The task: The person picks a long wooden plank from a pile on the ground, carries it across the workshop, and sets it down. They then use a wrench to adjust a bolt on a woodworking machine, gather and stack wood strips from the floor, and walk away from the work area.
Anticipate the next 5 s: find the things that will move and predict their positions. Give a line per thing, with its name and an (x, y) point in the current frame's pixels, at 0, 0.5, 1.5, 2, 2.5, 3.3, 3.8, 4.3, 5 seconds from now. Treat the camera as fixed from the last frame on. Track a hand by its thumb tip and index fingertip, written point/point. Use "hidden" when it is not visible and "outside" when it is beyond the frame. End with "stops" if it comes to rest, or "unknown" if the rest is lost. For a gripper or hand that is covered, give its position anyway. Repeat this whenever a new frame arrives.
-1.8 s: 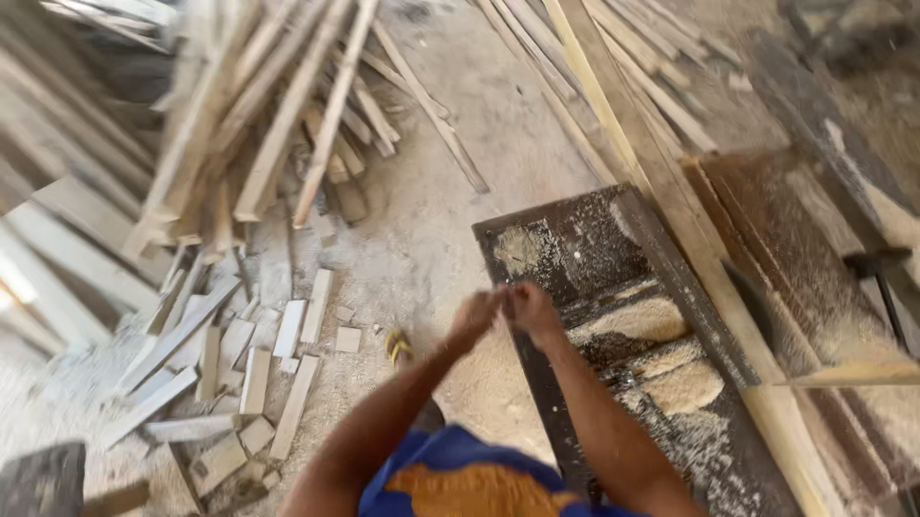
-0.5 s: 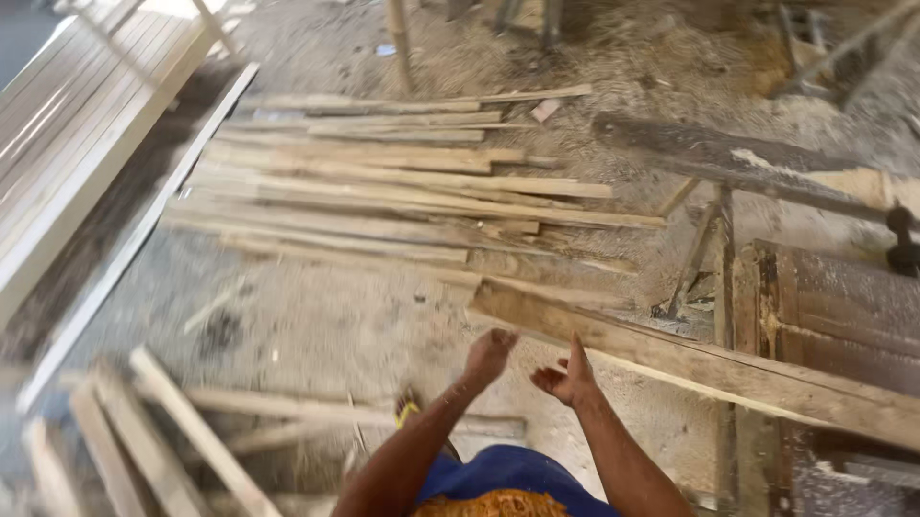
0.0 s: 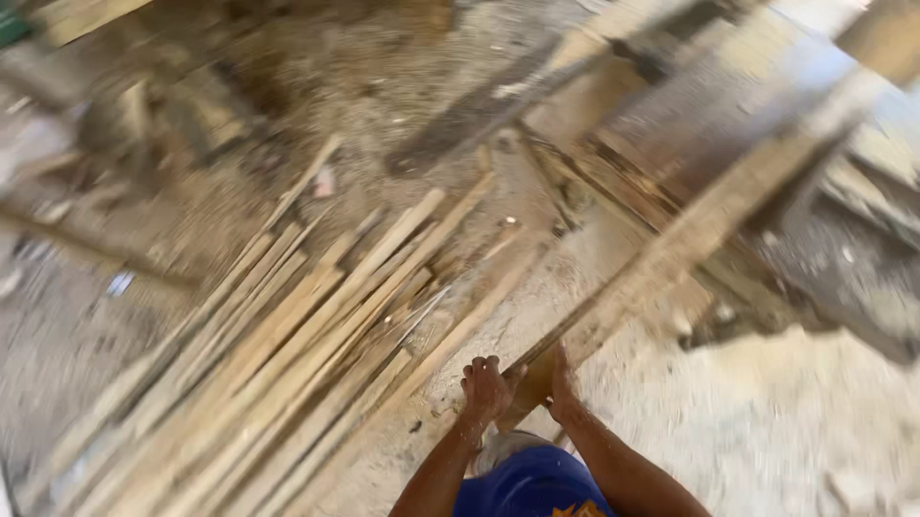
long wide wooden plank: (726, 215) (694, 265) (656, 300) (640, 314) (628, 324) (600, 351) (590, 359) (583, 363) (578, 372)
thin wooden offcut strip: (710, 201) (676, 251) (638, 283) (623, 297) (611, 306) (584, 332) (573, 340) (568, 342) (562, 350)
left hand: (524, 366)/(498, 363) (555, 374)/(528, 382) (521, 389)/(505, 397) (503, 404)/(489, 412) (486, 419)/(475, 424) (464, 439)/(453, 444) (450, 448)/(441, 455) (435, 461)/(428, 468) (421, 478)/(410, 481)
right hand: (560, 337)/(550, 361) (591, 354)/(578, 380) (566, 370)/(571, 382) (551, 390)/(544, 411) (533, 406)/(524, 423) (510, 425)/(495, 441) (490, 433)/(508, 429) (480, 451)/(453, 464) (459, 470)/(467, 474)

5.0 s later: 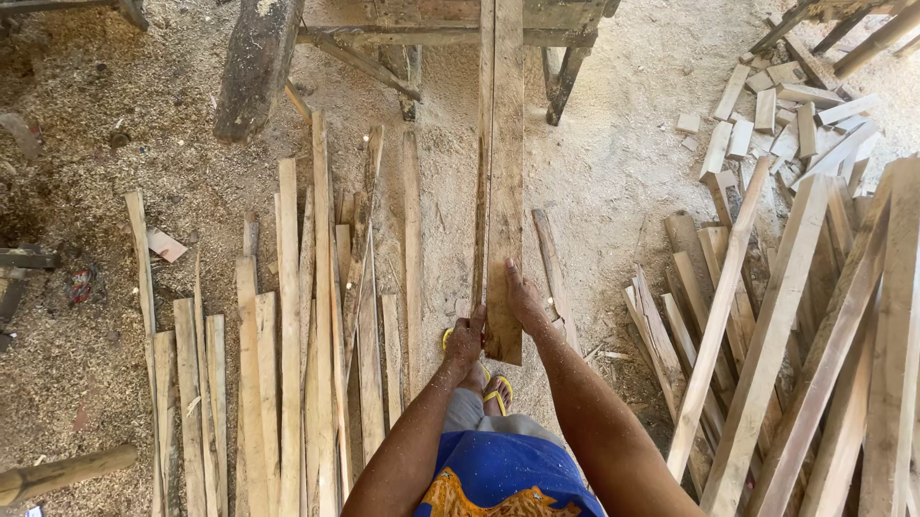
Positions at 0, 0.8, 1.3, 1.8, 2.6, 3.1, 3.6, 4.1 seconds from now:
long wide wooden plank: (507, 165) (508, 178) (509, 179) (509, 196) (507, 221) (506, 260) (505, 273) (506, 293)
thin wooden offcut strip: (484, 165) (485, 177) (484, 177) (484, 194) (480, 218) (479, 257) (480, 268) (481, 284)
left hand: (486, 299)/(479, 325) (488, 316)/(484, 342) (487, 326)/(485, 354) (488, 342)/(462, 346) (487, 376)/(479, 392) (487, 403)/(478, 415) (487, 423)/(475, 430) (487, 442)/(472, 439)
right hand: (506, 248)/(510, 271) (506, 268)/(504, 293) (506, 278)/(502, 311) (507, 294)/(504, 323) (501, 331)/(506, 344) (502, 356)/(505, 371) (502, 382)/(511, 386) (503, 408)/(507, 398)

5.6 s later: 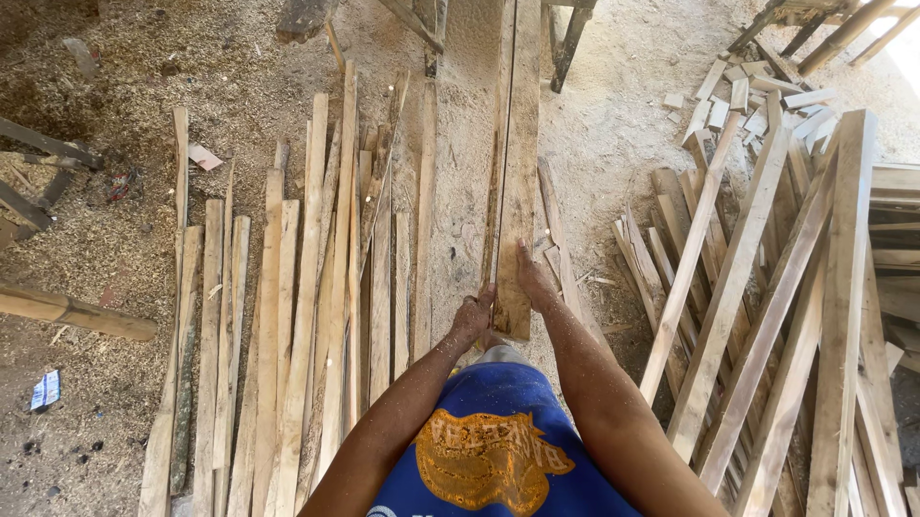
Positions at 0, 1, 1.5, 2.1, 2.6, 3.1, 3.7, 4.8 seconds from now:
long wide wooden plank: (522, 151) (526, 192) (519, 284) (473, 349) (519, 370) (585, 346) (589, 252) (646, 284)
thin wooden offcut strip: (499, 151) (489, 193) (465, 279) (362, 390) (385, 381) (431, 263) stops
left hand: (497, 273)/(474, 294) (488, 311)/(473, 338) (451, 396)/(463, 416) outside outside (539, 400)/(556, 424) (646, 352)/(625, 357) (623, 145)/(613, 172)
right hand: (515, 223)/(512, 248) (520, 262)/(515, 281) (511, 367)/(513, 382) (419, 467)/(438, 445) outside/(492, 480) outside (655, 462)/(654, 501) (656, 362)/(671, 352)

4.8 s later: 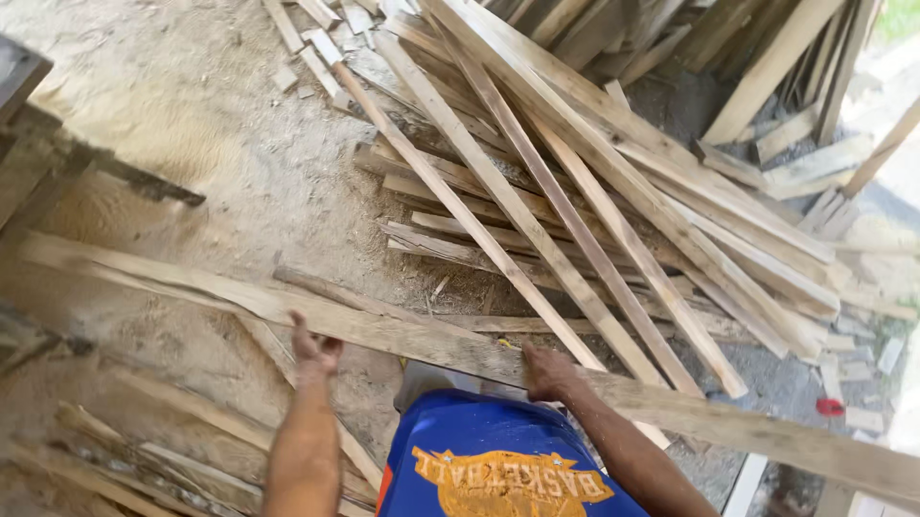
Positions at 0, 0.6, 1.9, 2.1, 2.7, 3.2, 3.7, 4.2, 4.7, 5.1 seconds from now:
long wide wooden plank: (453, 349) (441, 317) (485, 185) (485, 185) hidden hidden hidden hidden hidden hidden
left hand: (285, 304)/(314, 307) (451, 299)/(449, 303) (368, 262)/(353, 261) (284, 282)/(279, 286) (100, 343)/(117, 352) (60, 488)/(80, 490) outside outside (15, 379)/(34, 388) (21, 151)/(40, 161)
right hand: (529, 393)/(526, 361) (541, 433)/(555, 405) (456, 270)/(471, 261) (387, 275)/(403, 270) (64, 298)/(75, 292) (11, 483)/(27, 471) outside outside outside outside/(10, 116)

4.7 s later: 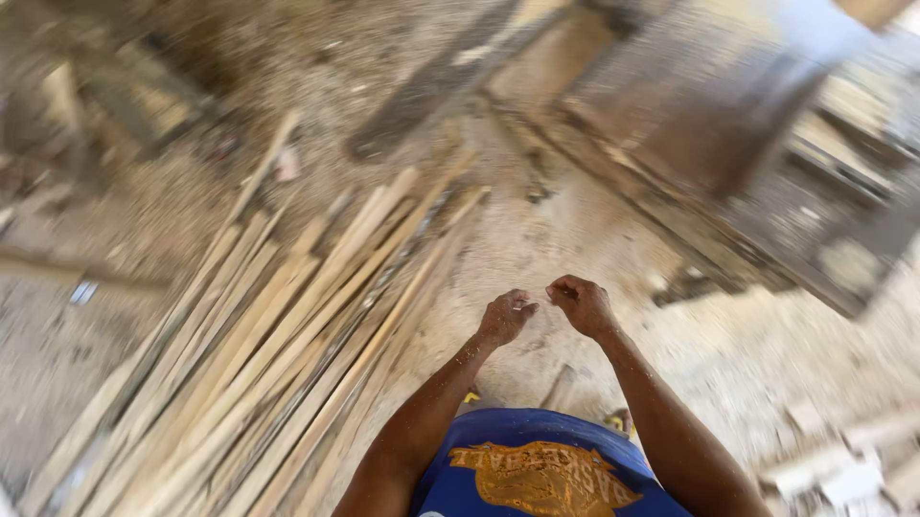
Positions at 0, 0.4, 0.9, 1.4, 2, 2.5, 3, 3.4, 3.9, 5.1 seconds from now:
left hand: (540, 305)/(528, 296) (773, 336)/(756, 327) (906, 339)/(887, 336) outside outside outside outside outside outside (842, 181)/(805, 178)
right hand: (549, 291)/(553, 291) (825, 346)/(818, 345) outside outside outside outside outside outside outside (844, 152)/(814, 148)

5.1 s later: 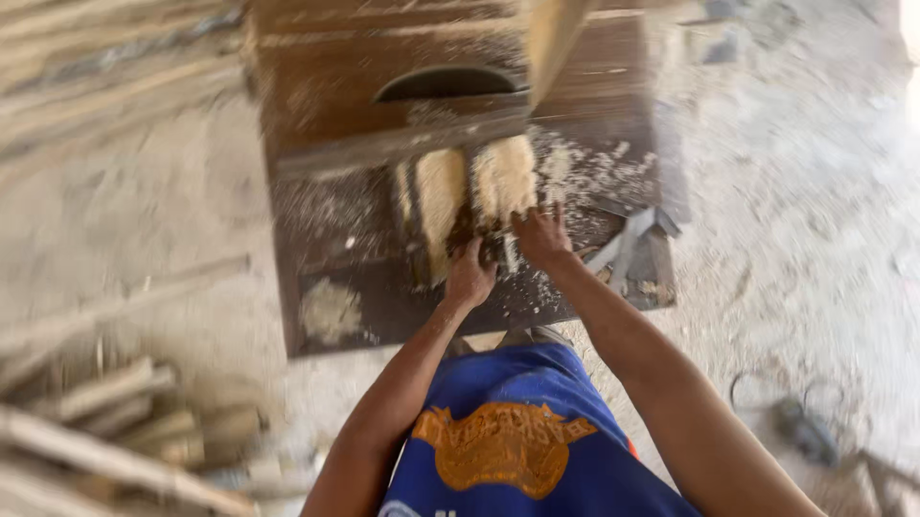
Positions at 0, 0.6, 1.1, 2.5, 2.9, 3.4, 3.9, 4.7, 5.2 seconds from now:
small metal wrench: hidden (503, 238) (503, 247) hidden hidden (502, 226) (472, 275) (508, 264) (498, 255)
left hand: (498, 259)/(479, 232) (492, 246)/(485, 229) (490, 236)/(488, 220) (494, 232)/(485, 236) (488, 231)/(481, 232) (481, 226)/(477, 235) (476, 270)/(474, 278) (510, 261)/(493, 249) (479, 237)/(473, 225)
right hand: (522, 234)/(510, 211) (504, 230)/(512, 232) (501, 244)/(507, 251) (465, 290)/(470, 285) (476, 292)/(478, 292) (520, 217)/(523, 214) (437, 248)/(414, 233) (506, 280)/(486, 269) (501, 240)/(509, 241)

